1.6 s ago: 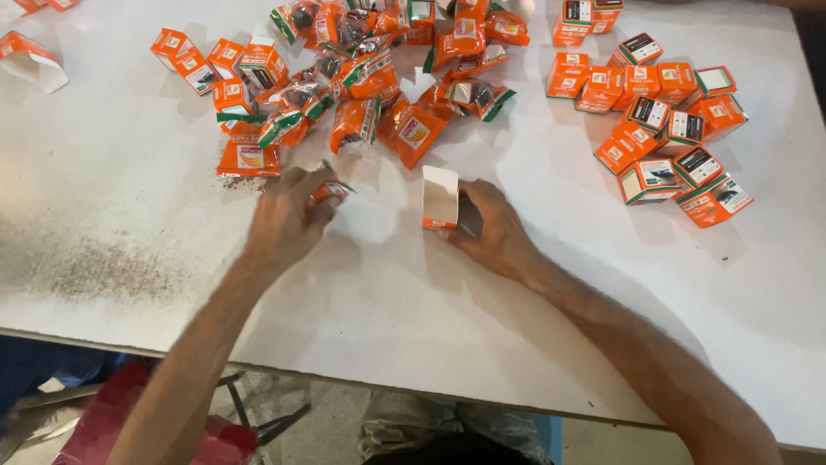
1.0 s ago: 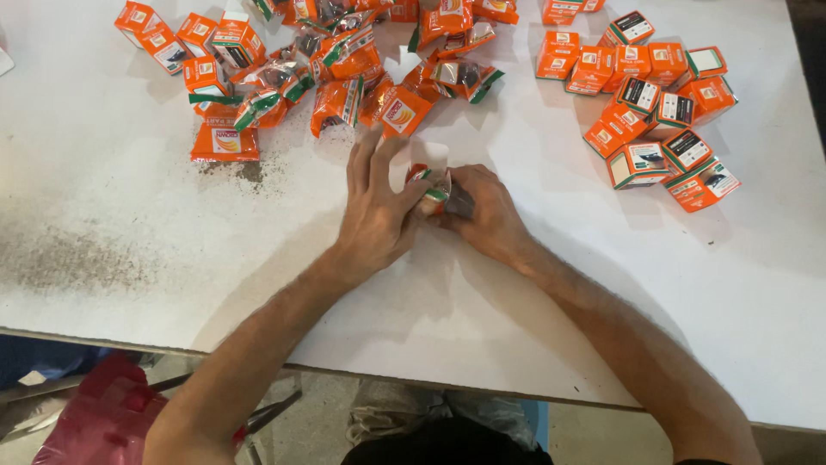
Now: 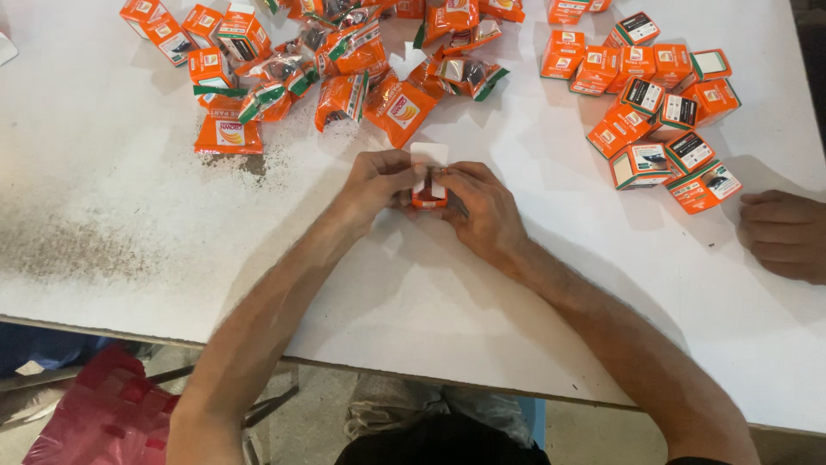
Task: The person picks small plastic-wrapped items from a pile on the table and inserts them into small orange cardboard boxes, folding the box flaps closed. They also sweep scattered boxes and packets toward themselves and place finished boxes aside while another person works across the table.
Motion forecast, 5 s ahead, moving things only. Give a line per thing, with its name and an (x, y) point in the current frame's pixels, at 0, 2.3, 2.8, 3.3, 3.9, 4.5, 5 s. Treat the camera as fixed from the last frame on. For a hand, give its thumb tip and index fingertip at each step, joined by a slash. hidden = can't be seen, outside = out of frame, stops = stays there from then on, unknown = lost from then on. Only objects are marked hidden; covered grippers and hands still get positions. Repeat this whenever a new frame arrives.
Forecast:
small orange cardboard box: hidden hidden hidden (469, 159) (460, 189) (458, 174) (441, 176)
orange plastic-wrapped packet: (341, 99) (341, 99) (342, 100) (343, 101) (451, 173) (453, 167) hidden
left hand: (417, 169)/(426, 170) (553, 1)/outside unknown
right hand: (434, 212)/(438, 174) (489, 138)/(499, 92) (481, 141)/(513, 78) (466, 176)/(489, 139) (457, 200)/(464, 165) (456, 203)/(459, 157) (454, 199)/(457, 158)

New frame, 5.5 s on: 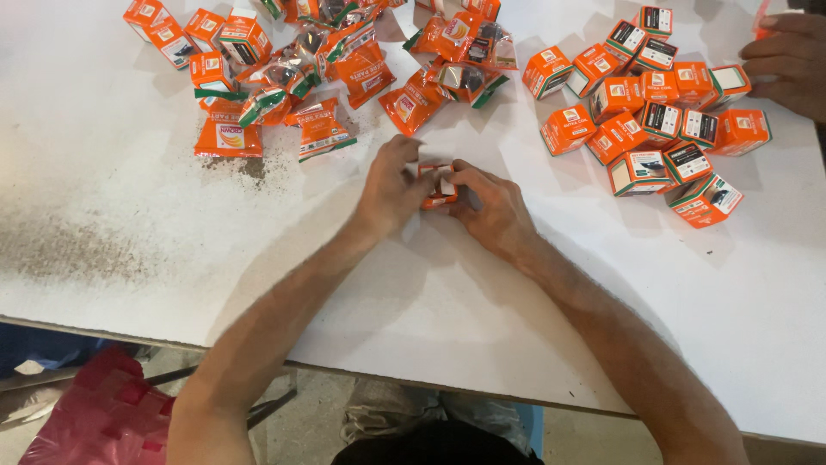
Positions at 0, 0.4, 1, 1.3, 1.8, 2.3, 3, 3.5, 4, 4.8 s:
small orange cardboard box: (438, 185) (444, 179) (523, 102) (546, 91) stops
small orange cardboard box: hidden hidden hidden outside (480, 130) (452, 166) (448, 166) (440, 167) (443, 173) (567, 72)
orange plastic-wrapped packet: (412, 105) (412, 105) (412, 105) (412, 105) (418, 84) (420, 134) (445, 168) (442, 173) hidden hidden
left hand: (438, 174)/(433, 160) (440, 196)/(442, 179) (451, 109)/(456, 86) outside (465, 108)/(458, 77) (429, 156)/(419, 124) (447, 165)/(435, 135) (429, 159)/(441, 159) (446, 190)/(453, 162) (247, 55)/(218, 20)
right hand: (442, 208)/(448, 173) (451, 205)/(471, 172) (500, 146)/(512, 104) (482, 150)/(493, 104) (477, 157)/(495, 115) (461, 193)/(466, 154) (457, 198)/(461, 149) (461, 197)/(454, 160) (460, 193)/(475, 158) (489, 167)/(522, 109)

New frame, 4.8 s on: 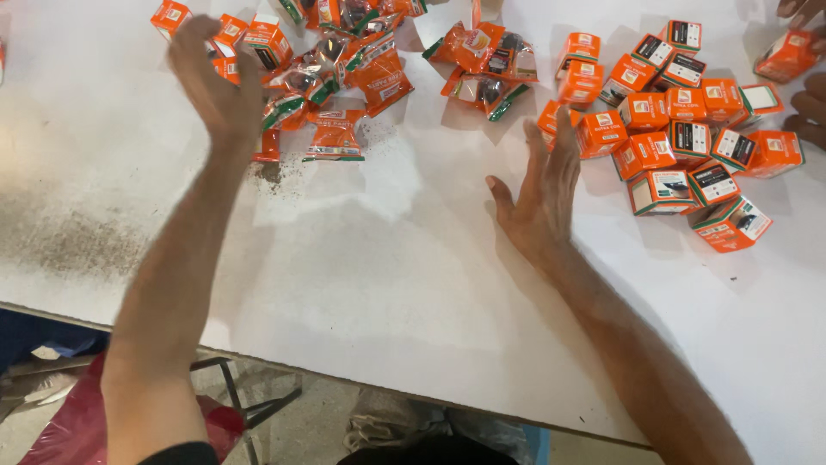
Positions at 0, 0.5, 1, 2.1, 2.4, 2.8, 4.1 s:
bunch of small orange boxes: (213, 43) (215, 33) (175, 191) hidden hidden hidden hidden
left hand: (254, 59)/(225, 24) (258, 25)/outside (202, 191)/(192, 154) outside (395, 61)/outside outside (359, 26)/outside
right hand: (494, 180)/(529, 123) (475, 166)/(499, 109) (442, 211)/(469, 146) (528, 216)/(558, 159) (527, 217)/(553, 163) (513, 216)/(530, 170) (505, 211)/(517, 176)

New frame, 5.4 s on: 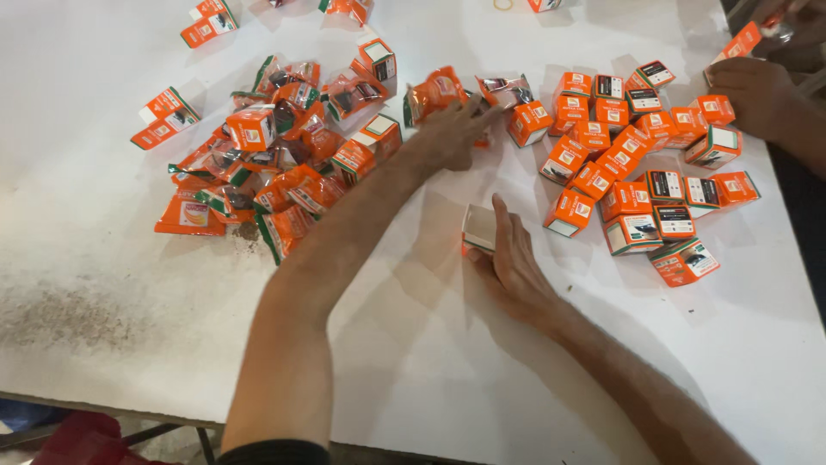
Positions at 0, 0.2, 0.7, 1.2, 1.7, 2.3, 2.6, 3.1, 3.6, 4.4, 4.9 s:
small orange cardboard box: (480, 230) (488, 237) (466, 249) (460, 247) (462, 248) (463, 259) (467, 258) (528, 159) stops
orange plastic-wrapped packet: (472, 133) (472, 126) (446, 228) (464, 258) hidden hidden hidden hidden hidden hidden hidden
small orange cardboard box: (354, 159) (354, 159) (354, 159) (354, 159) (354, 159) (354, 159) (354, 159) (425, 192) (490, 223) (480, 256) (468, 244)
orange plastic-wrapped packet: (438, 93) (438, 93) (438, 93) (438, 93) (438, 93) (438, 93) (438, 93) (438, 93) (438, 93) (475, 270) (478, 262)
left hand: (472, 142)/(498, 98) (469, 164)/(489, 127) (442, 254)/(438, 239) (462, 266)/(460, 259) (456, 248)/(458, 238) (460, 273)/(472, 249) (462, 269)/(463, 257) (413, 160)/(385, 111) (404, 154)/(409, 94) (468, 274)/(454, 275) (467, 279)/(475, 249)
right hand: (472, 253)/(498, 195) (487, 265)/(503, 217) (467, 279)/(474, 239) (463, 288)/(472, 250) (467, 283)/(475, 240) (469, 283)/(483, 252) (466, 279)/(485, 249) (513, 239)/(523, 198) (491, 254)/(516, 212) (471, 286)/(479, 251) (468, 282)/(479, 250)

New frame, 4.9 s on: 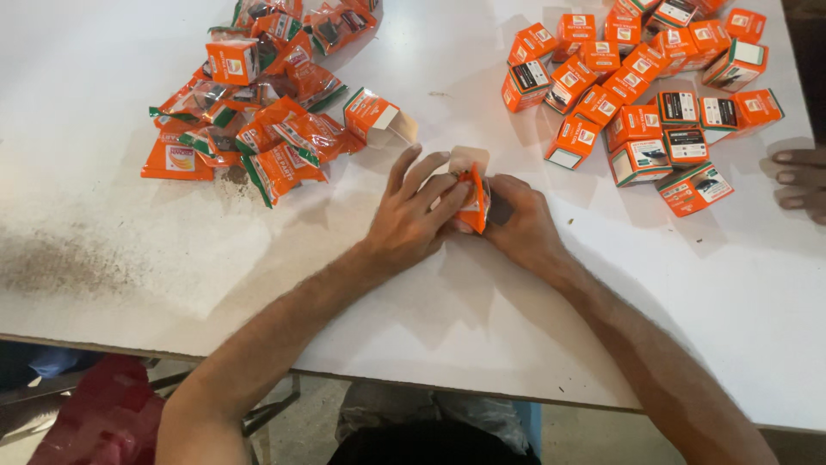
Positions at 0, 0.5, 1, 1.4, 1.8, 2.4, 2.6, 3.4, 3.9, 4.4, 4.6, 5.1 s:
small orange cardboard box: (470, 194) (463, 192) (461, 193) (461, 205) (465, 199) (607, 139) stops
small orange cardboard box: (377, 119) (377, 119) (377, 119) (377, 119) (377, 119) (416, 123) (510, 156) (565, 307) (625, 300) (601, 157) (582, 169) (567, 186)
orange plastic-wrapped packet: (319, 137) (319, 137) (319, 137) (319, 137) (319, 137) (319, 137) (319, 137) (529, 312) (589, 450) (574, 210) (566, 221) (552, 264)
left hand: (462, 218)/(469, 184) (461, 194)/(443, 157) (447, 182)/(452, 179) (460, 227)/(468, 197) (464, 227)/(463, 209) (430, 131)/(414, 109) (510, 156)/(486, 149) (507, 266)/(512, 234) (558, 373)/(565, 336) (551, 232)/(563, 194) (545, 244)/(555, 206) (536, 284)/(552, 250)
right hand: (463, 222)/(474, 189) (462, 227)/(478, 177) (463, 224)/(467, 189) (466, 224)/(489, 192) (466, 224)/(485, 184) (481, 202)/(525, 122) (494, 188)/(515, 132) (542, 332)/(567, 296) (591, 314)/(606, 284) (576, 184)/(588, 161) (562, 196)/(578, 171) (550, 212)/(567, 188)

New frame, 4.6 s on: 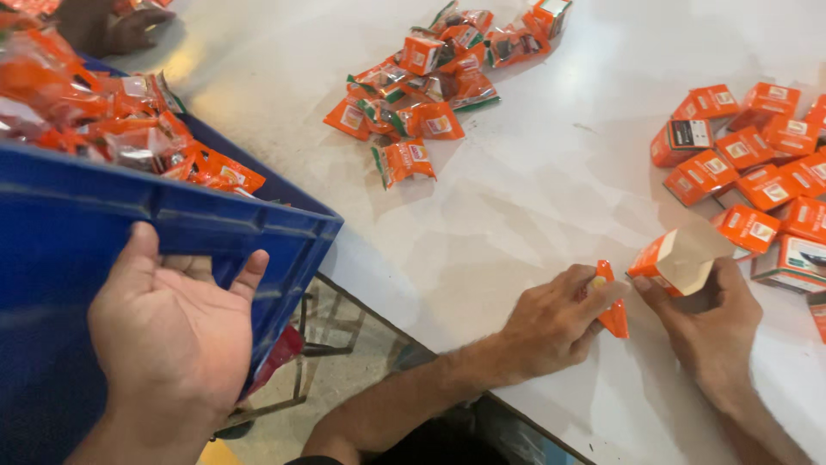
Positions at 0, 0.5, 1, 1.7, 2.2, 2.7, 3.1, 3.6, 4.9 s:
small orange cardboard box: (676, 260) (653, 272) (574, 277) (529, 257) (520, 260) (524, 260) (528, 266) (528, 271) (679, 208)
orange plastic-wrapped packet: (609, 300) (576, 337) (486, 267) (511, 256) (505, 254) hidden hidden hidden hidden
left hand: (603, 323)/(625, 286) (575, 360)/(602, 330) (483, 286)/(499, 261) (536, 267)/(531, 256) (529, 254)/(533, 241) (525, 259)/(525, 249) (512, 278)/(527, 261) (505, 290)/(511, 284) (310, 216)/(290, 181)
right hand: (646, 282)/(677, 262) (625, 294)/(657, 276) (556, 310)/(579, 273) (517, 295)/(537, 250) (520, 294)/(540, 254) (518, 292)/(538, 262) (518, 292)/(550, 263) (518, 293)/(553, 256) (581, 250)/(596, 211)

